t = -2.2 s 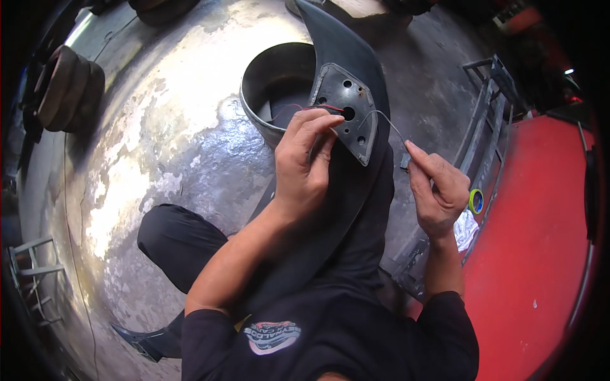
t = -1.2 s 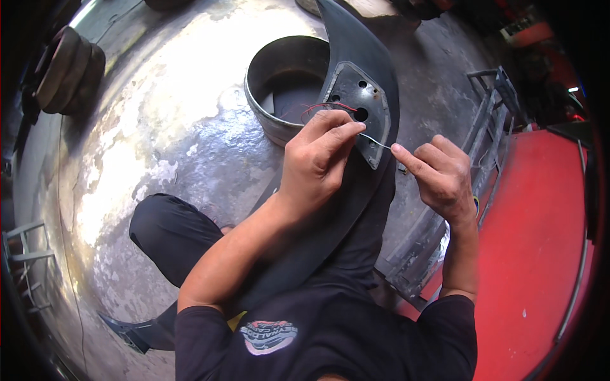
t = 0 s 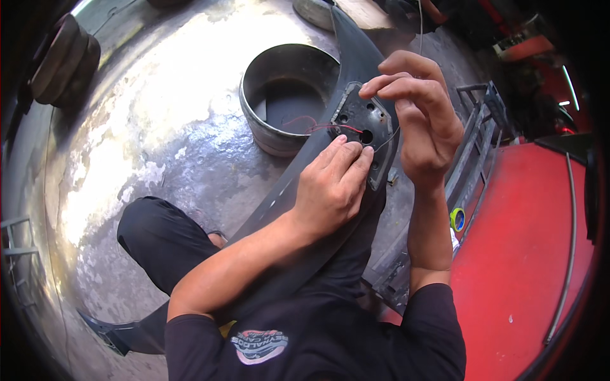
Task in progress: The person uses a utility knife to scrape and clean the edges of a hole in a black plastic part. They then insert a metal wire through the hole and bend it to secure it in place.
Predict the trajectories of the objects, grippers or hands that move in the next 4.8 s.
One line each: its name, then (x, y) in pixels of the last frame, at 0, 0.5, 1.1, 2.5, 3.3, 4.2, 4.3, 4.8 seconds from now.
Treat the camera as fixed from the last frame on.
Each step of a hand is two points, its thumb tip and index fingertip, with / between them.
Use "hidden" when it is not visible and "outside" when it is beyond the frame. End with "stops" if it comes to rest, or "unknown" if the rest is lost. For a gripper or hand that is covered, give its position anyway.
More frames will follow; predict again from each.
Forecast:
bent metal wire: (420, 46) (463, 74) (413, 56) (450, 50) (437, 28) (422, 27) (423, 27) hidden
black plastic car spoiler: (295, 255) (294, 256) (295, 257) (298, 250) (308, 245) (306, 237) (308, 236) (264, 259)
left hand: (360, 170)/(370, 152) (363, 168)/(368, 155) (367, 169)/(369, 159) (365, 173)/(361, 142) (380, 156)/(363, 154) (375, 151)/(360, 158) (376, 150)/(363, 160) (365, 147)/(363, 149)
right hand: (407, 108)/(386, 86) (452, 92)/(505, 64) (405, 100)/(376, 52) (453, 81)/(419, 38) (437, 76)/(407, 40) (425, 68)/(399, 42) (427, 67)/(401, 40) (392, 107)/(383, 118)

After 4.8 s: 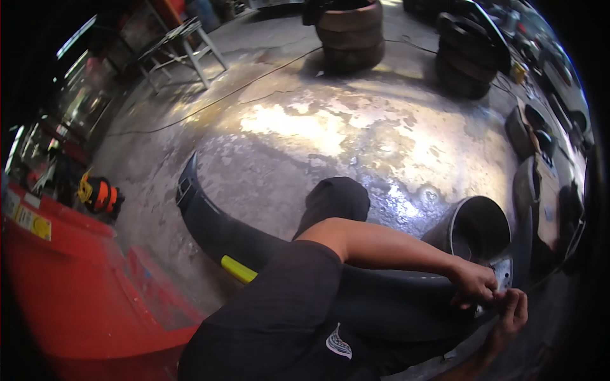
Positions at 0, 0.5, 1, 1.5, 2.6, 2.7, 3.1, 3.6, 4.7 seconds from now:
bent metal wire: hidden hidden hidden hidden hidden hidden (538, 311) (550, 305) (548, 334)
black plastic car spoiler: (372, 300) (295, 254) (297, 255) (296, 255) (300, 248) (370, 309) (428, 316) (422, 316) (418, 310)
left hand: (487, 300)/(482, 302) (489, 293)/(484, 291) (488, 288)/(483, 285) (482, 290)/(478, 285) (477, 307)/(474, 302) (478, 314)/(475, 310) (478, 312)/(482, 304) stops
right hand: (516, 290)/(507, 294) (519, 288)/(506, 293) (514, 290)/(500, 297) (502, 294)/(492, 295) (495, 313)/(490, 304) (495, 310)/(490, 312) (484, 312)/(487, 312) (498, 308)/(496, 309) (494, 310)/(491, 311)

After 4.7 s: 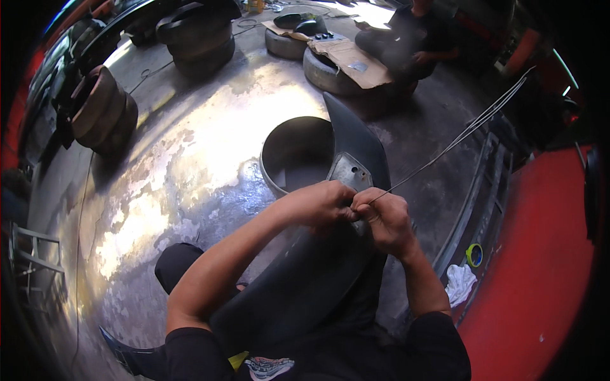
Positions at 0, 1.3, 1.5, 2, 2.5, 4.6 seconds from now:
bent metal wire: (453, 145) (395, 122) (402, 143) (413, 169) (420, 166) (429, 148)
black plastic car spoiler: (303, 274) (299, 294) (295, 295) (297, 292) (297, 290) (304, 274)
left hand: (356, 215)/(351, 208) (353, 217)/(342, 199) (352, 217)/(341, 199) (355, 219)/(343, 198) (354, 220)/(349, 194) (354, 227)/(342, 204)
right hand: (361, 203)/(360, 206) (373, 173)/(364, 187) (366, 193)/(360, 200) (364, 204)/(361, 209) (373, 207)/(368, 207) (377, 201)/(364, 202)

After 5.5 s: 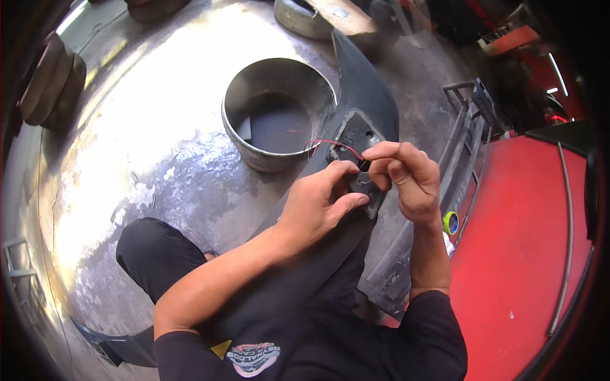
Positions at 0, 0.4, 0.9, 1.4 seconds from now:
bent metal wire: (348, 80) (296, 71) (236, 86) (198, 153)
black plastic car spoiler: (295, 274) (311, 265) (309, 268) (303, 267)
left hand: (362, 199)/(354, 173) (351, 194)/(354, 169) (340, 193)/(351, 170) (335, 197)/(350, 159)
right hand: (387, 159)/(364, 151) (363, 181)/(345, 159) (364, 195)/(340, 175) (358, 202)/(351, 185)

